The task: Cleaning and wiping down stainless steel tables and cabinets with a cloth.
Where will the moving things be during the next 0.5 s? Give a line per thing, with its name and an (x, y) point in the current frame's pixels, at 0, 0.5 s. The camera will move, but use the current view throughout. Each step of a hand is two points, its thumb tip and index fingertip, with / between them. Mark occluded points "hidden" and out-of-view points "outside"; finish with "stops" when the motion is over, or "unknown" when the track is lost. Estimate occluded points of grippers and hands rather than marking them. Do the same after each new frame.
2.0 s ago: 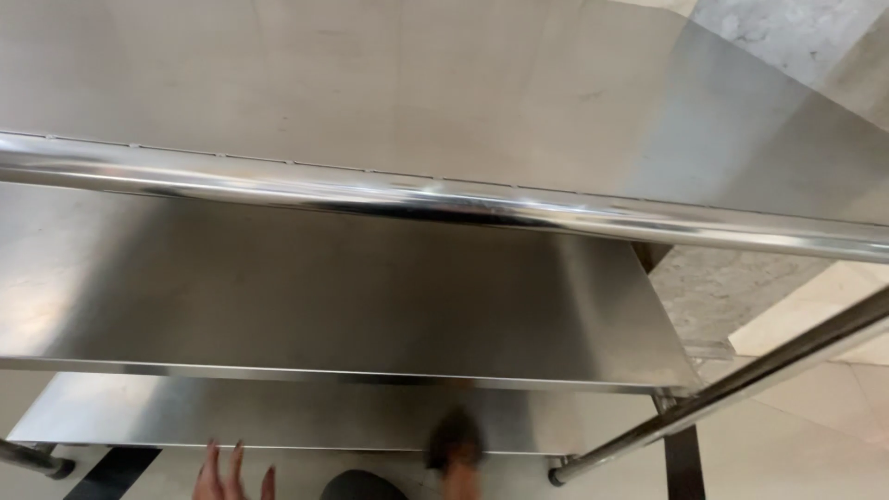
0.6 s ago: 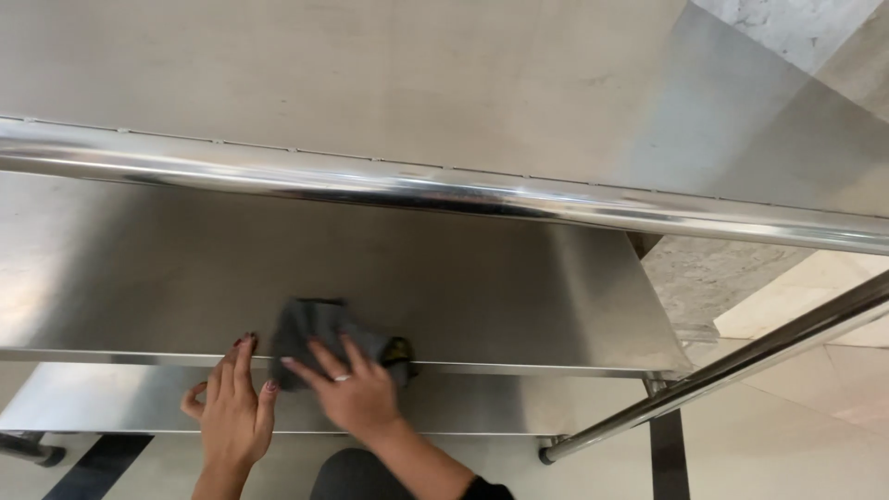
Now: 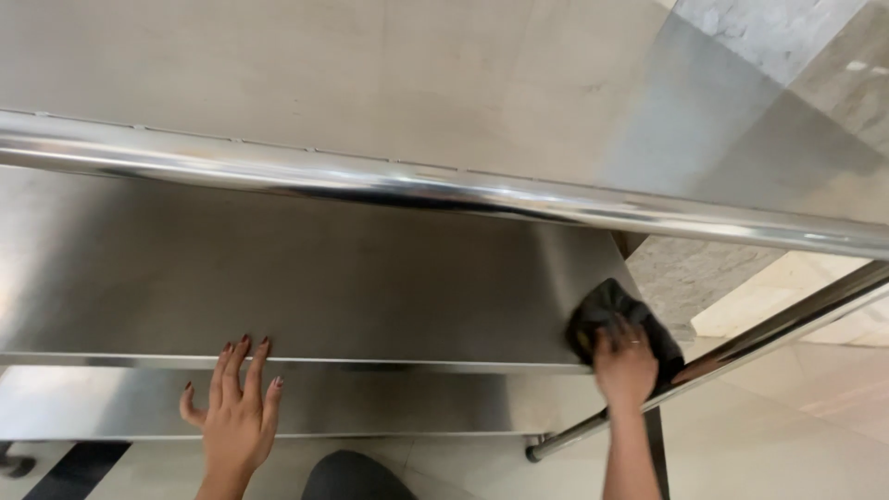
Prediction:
gray and yellow cleaning cloth: (621, 331) (347, 336)
right hand: (601, 332)/(611, 323) (321, 367)/(323, 329)

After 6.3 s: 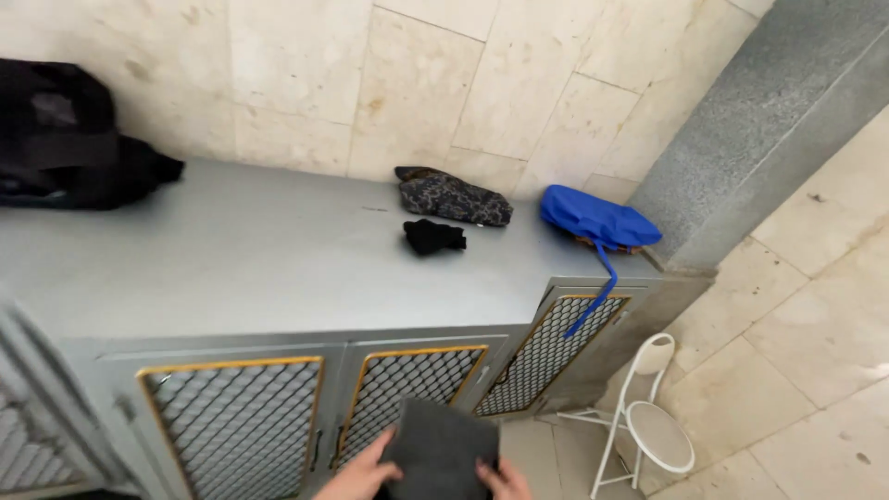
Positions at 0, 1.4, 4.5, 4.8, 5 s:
gray and yellow cleaning cloth: (442, 450) (526, 270) hidden hidden (716, 436)
left hand: (396, 480)/(399, 435) (451, 309)/(445, 310) (670, 289)/(677, 298) (649, 366)/(644, 366) (668, 379)/(662, 372)
right hand: (488, 448)/(484, 442) (502, 284)/(498, 256) unknown

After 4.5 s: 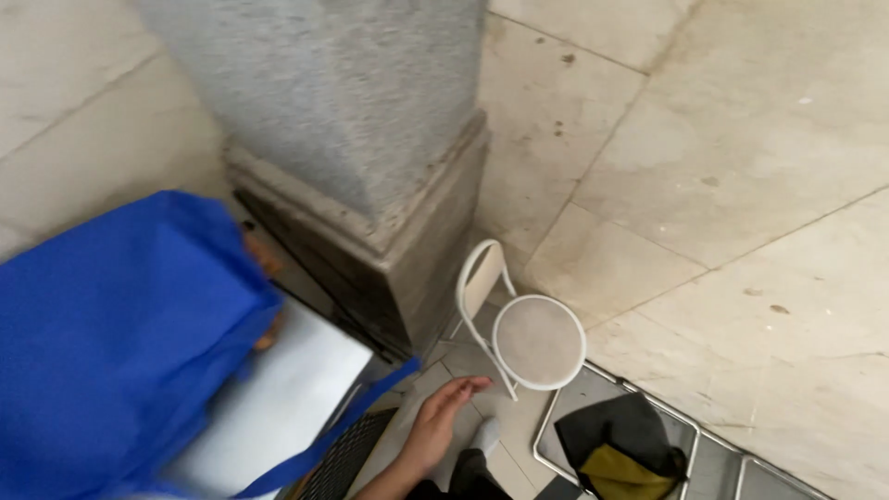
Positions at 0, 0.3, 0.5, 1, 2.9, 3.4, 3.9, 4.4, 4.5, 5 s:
gray and yellow cleaning cloth: hidden hidden (598, 444) (588, 381) (586, 365) (551, 350) (499, 328) (412, 290) (388, 330) (430, 280)
blue tote bag: (125, 347) (125, 347) (125, 347) (125, 347) (125, 347) (125, 347) (125, 347) (125, 347) (125, 347) (309, 192)
left hand: (459, 387)/(481, 378) (500, 391)/(496, 383) (530, 385)/(521, 370) (563, 387)/(556, 387) (558, 434)/(543, 409) unknown

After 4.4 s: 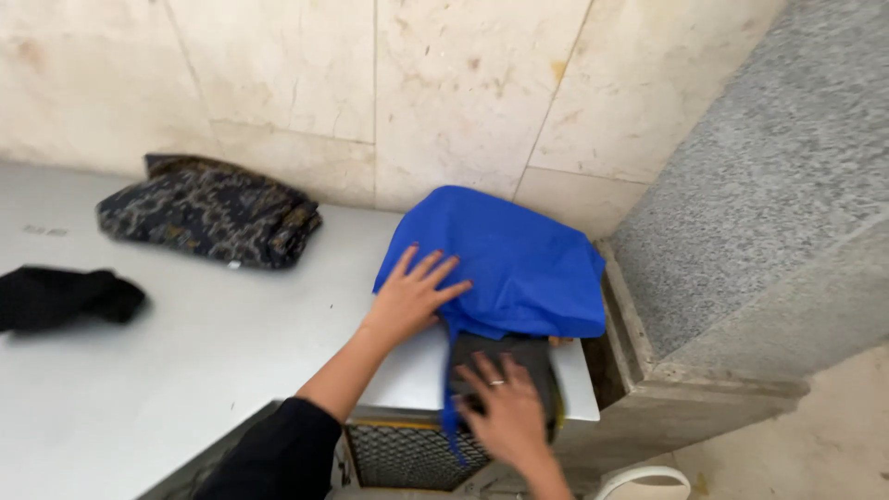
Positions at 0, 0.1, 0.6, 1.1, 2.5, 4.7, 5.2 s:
gray and yellow cleaning cloth: (503, 382) (462, 387) (521, 390) (426, 383) (478, 347) (178, 364) (446, 351)
blue tote bag: (497, 267) (497, 267) (504, 263) (496, 250) (515, 231) (453, 218) (453, 218)
left hand: (437, 313)/(468, 276) (443, 317)/(484, 288) (480, 271)/(477, 266) (457, 320)/(472, 286) (454, 221)/(448, 224) unknown
right hand: (457, 398)/(461, 365) (422, 404)/(426, 370) (471, 405)/(481, 375) (423, 387)/(439, 336) (593, 237)/(591, 232) (284, 365)/(289, 308) (474, 331)/(497, 291)

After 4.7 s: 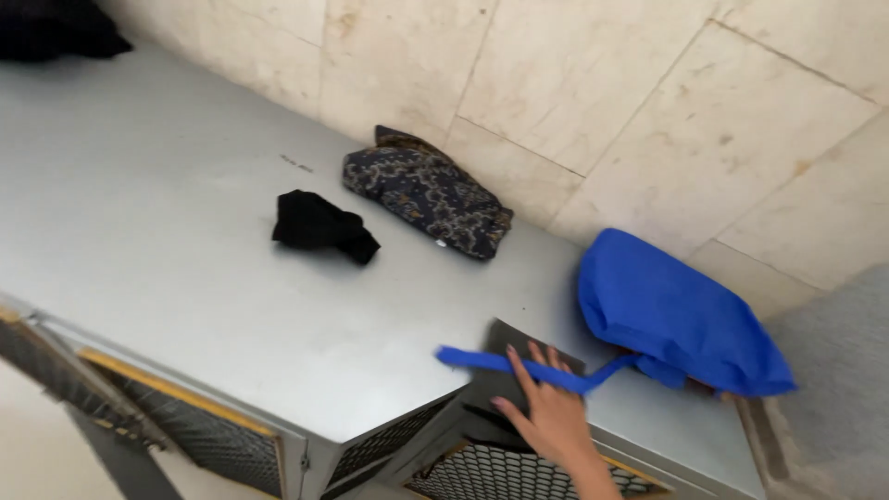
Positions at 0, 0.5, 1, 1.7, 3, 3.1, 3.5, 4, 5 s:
gray and yellow cleaning cloth: (521, 382) (665, 451) (517, 364) (550, 358) (444, 266) stops
blue tote bag: (676, 317) (676, 317) (676, 317) (698, 358) (628, 319) stops
folded dark patterned fabric: (428, 194) (428, 194) (428, 194) (428, 194) (618, 204) (681, 202) (668, 290) (578, 234) (578, 234)
small black cloth: (322, 228) (322, 228) (322, 228) (322, 228) (322, 228) (322, 228) (322, 228) (322, 228) (679, 251)
right hand: (501, 396)/(516, 347) (641, 428)/(670, 398) (466, 379)/(475, 327) (723, 443)/(722, 414) (700, 255)/(701, 237) (778, 274)/(779, 251) (738, 347)/(744, 339) (509, 226)/(517, 204) (747, 244)/(740, 203)

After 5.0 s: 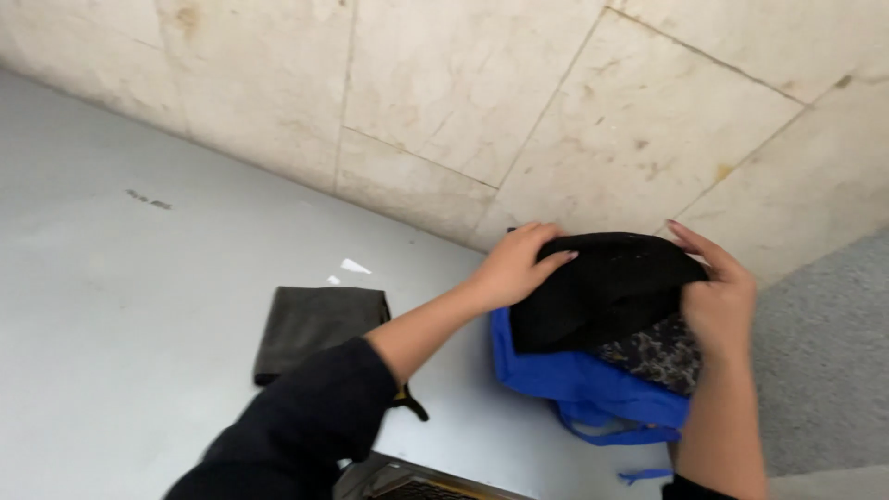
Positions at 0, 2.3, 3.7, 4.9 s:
gray and yellow cleaning cloth: (322, 340) (136, 446) (285, 421) (253, 317)
left hand: (569, 259)/(564, 244) outside (242, 367)/(261, 371) (86, 473)/(85, 461)
right hand: (681, 275)/(671, 226) (41, 488)/(94, 401) (244, 476)/(276, 393) (180, 352)/(215, 291)

